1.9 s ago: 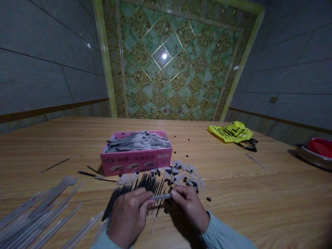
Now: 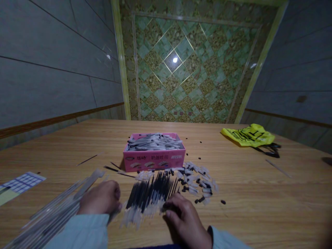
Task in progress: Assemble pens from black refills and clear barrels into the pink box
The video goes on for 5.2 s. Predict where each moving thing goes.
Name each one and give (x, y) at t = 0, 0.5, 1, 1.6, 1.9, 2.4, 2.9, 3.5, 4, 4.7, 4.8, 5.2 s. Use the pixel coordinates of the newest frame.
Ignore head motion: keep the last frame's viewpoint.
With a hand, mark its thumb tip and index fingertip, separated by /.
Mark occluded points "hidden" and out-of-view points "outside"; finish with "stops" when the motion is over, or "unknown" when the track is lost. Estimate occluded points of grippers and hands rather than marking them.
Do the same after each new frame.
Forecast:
clear pen barrel: (113, 215) (126, 190) (144, 179) (152, 180) (152, 181) (154, 182) (159, 183) (154, 180) (155, 180) (159, 185) stops
black pen refill: hidden hidden (170, 214) (163, 222) (186, 187) (185, 193) (162, 185) (153, 180) (154, 180) (158, 186) stops
small black end plug: hidden hidden hidden hidden hidden hidden hidden hidden hidden (183, 185) (182, 190) (181, 193)
left hand: (118, 203)/(120, 198) (120, 192)/(121, 193) (145, 169)/(144, 170) (150, 179)/(152, 175) (152, 180)/(153, 176) (154, 182)/(155, 178) (158, 184)/(159, 182) (152, 181)/(153, 177) (153, 182)/(154, 176) (161, 185)/(161, 185) (162, 185)/(161, 184) (167, 186)/(161, 185)
right hand: (168, 212)/(164, 210) (169, 211)/(164, 212) (175, 205)/(172, 206) (169, 217)/(166, 215) (199, 193)/(197, 191) (198, 198)/(198, 197) (190, 186)/(189, 178) (195, 191)/(195, 191) (189, 204)/(191, 202) (184, 189)/(181, 187) (183, 191)/(182, 188) (181, 195)/(183, 192)

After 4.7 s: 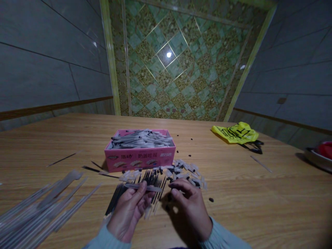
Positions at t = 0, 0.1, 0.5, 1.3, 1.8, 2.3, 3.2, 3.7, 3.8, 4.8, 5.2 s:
clear pen barrel: (143, 187) (143, 187) (145, 189) (147, 192) (148, 193) (147, 191) (145, 190) (147, 181) (148, 183) (158, 197) (157, 198)
black pen refill: (143, 187) (143, 187) (145, 189) (147, 192) (148, 193) (147, 191) (145, 190) (147, 181) (148, 183) (158, 197) (157, 198)
small black end plug: (171, 186) (169, 191) (168, 194) (170, 195) (169, 197) (168, 196) (164, 196) hidden hidden hidden hidden
left hand: (147, 186)/(147, 186) (148, 186)/(147, 186) (153, 188)/(147, 186) (158, 190)/(150, 193) (158, 188)/(151, 192) (156, 188)/(149, 190) (154, 185)/(148, 184) (149, 183)/(151, 182) (150, 184)/(152, 184) (160, 194)/(159, 206) (157, 192)/(156, 207)
right hand: (171, 190)/(169, 188) (170, 192)/(170, 189) (168, 197)/(170, 193) (170, 192)/(170, 198) (170, 192)/(170, 209) (168, 196)/(169, 205) (175, 186)/(175, 195) (182, 192)/(183, 192) (180, 190)/(179, 190) (176, 183)/(175, 182) (174, 188)/(170, 185)

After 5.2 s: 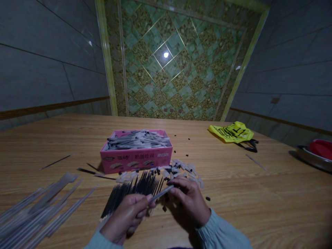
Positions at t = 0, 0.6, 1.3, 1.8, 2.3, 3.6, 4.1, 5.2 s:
clear pen barrel: (154, 199) (153, 200) (172, 143) (158, 135) hidden hidden hidden hidden
black pen refill: (154, 199) (153, 200) (172, 143) hidden hidden hidden hidden hidden
translucent pen cap: (169, 188) (165, 195) hidden hidden hidden hidden hidden hidden
clear pen barrel: (73, 210) (73, 210) (73, 210) (73, 210) (73, 210) (110, 169) (141, 199) (133, 192)
left hand: (154, 193)/(153, 208) (154, 200)/(156, 212) (143, 186)/(146, 175) (147, 192)/(153, 188) (140, 187)/(145, 183) (114, 173)/(116, 169) (142, 194)/(139, 188) (133, 188)/(133, 186)
right hand: (170, 188)/(167, 186) (169, 189)/(170, 201) (181, 145)/(181, 144) (167, 126)/(167, 126) (161, 155)/(161, 150) (175, 183)/(171, 183) (172, 192)/(168, 190) (154, 211)/(156, 213)

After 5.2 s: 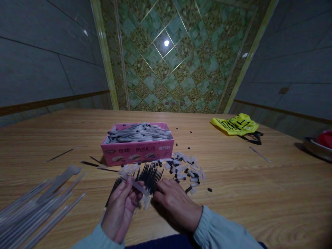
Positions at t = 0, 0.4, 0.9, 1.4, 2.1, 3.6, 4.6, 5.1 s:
clear pen barrel: (135, 184) (133, 181) (136, 185) (135, 185) (137, 187) (136, 188) (139, 191) (139, 192)
black pen refill: hidden (171, 188) (169, 192) (152, 186) (138, 187) (136, 188) (140, 191) (139, 193)
left hand: (135, 180)/(135, 178) (133, 182)/(133, 177) (138, 187)/(138, 180) (136, 187)/(135, 182) (142, 186)/(141, 184) (138, 190)/(139, 185) (149, 189)/(144, 190) (151, 190)/(142, 194)
right hand: (156, 201)/(158, 203) (174, 189)/(168, 185) (183, 197)/(182, 196) (159, 203)/(161, 196) (166, 185)/(166, 182) (167, 188)/(167, 185) (162, 195)/(165, 192) (162, 192)/(165, 196)

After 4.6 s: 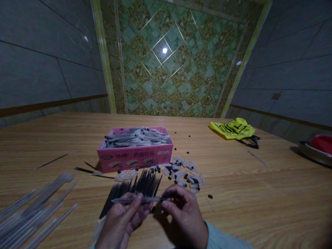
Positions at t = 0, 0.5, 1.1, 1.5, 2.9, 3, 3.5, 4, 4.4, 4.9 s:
clear pen barrel: (137, 200) (137, 201) (137, 200) (137, 199) (136, 195) (136, 195) (138, 204) (148, 200) (153, 202) (153, 202)
black pen refill: (137, 200) (137, 201) (137, 200) (137, 199) (136, 195) (136, 195) (138, 204) (148, 200) (153, 202) (153, 202)
small black end plug: (163, 199) (163, 201) (161, 202) (162, 202) (151, 211) (151, 211) (135, 236) hidden hidden hidden
left hand: (147, 197)/(142, 198) (150, 198)/(140, 202) (148, 197)/(139, 200) (147, 195)/(139, 199) (139, 191)/(140, 194) (139, 191)/(141, 195) (141, 192)/(147, 188) (151, 198)/(152, 199) (154, 201)/(156, 207) (154, 202)/(156, 209)
right hand: (162, 204)/(165, 200) (162, 200)/(164, 205) (161, 201)/(163, 215) (160, 204)/(162, 210) (182, 183)/(179, 183) (183, 184)/(180, 184) (177, 189)/(172, 188) unknown

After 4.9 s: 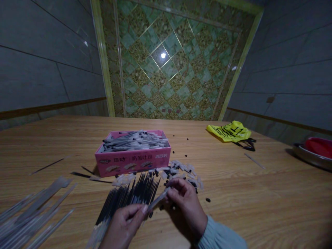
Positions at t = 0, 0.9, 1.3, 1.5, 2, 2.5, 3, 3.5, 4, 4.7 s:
clear pen barrel: (150, 207) (151, 210) (147, 209) (150, 208) (154, 138) hidden hidden hidden hidden hidden
black pen refill: (150, 207) (151, 210) (147, 209) (150, 208) (154, 138) hidden hidden hidden hidden hidden
translucent pen cap: (167, 191) (164, 200) (161, 200) (164, 201) (163, 139) hidden hidden hidden hidden hidden
clear pen barrel: (50, 230) (50, 230) (50, 230) (50, 230) (50, 230) (50, 230) (76, 210) (106, 186) (129, 197) (132, 200)
left hand: (152, 206)/(153, 214) (152, 211)/(149, 230) (148, 211)/(152, 216) (145, 208)/(149, 205) (134, 198)/(135, 183) (110, 197)/(118, 186) unknown
right hand: (168, 190)/(169, 187) (167, 194)/(168, 204) (165, 195)/(164, 200) (167, 199)/(165, 199) (164, 139)/(164, 140) (158, 162)/(156, 159) (160, 201)/(156, 204) (172, 190)/(170, 192) (168, 194)/(166, 191) (164, 203)/(161, 204)

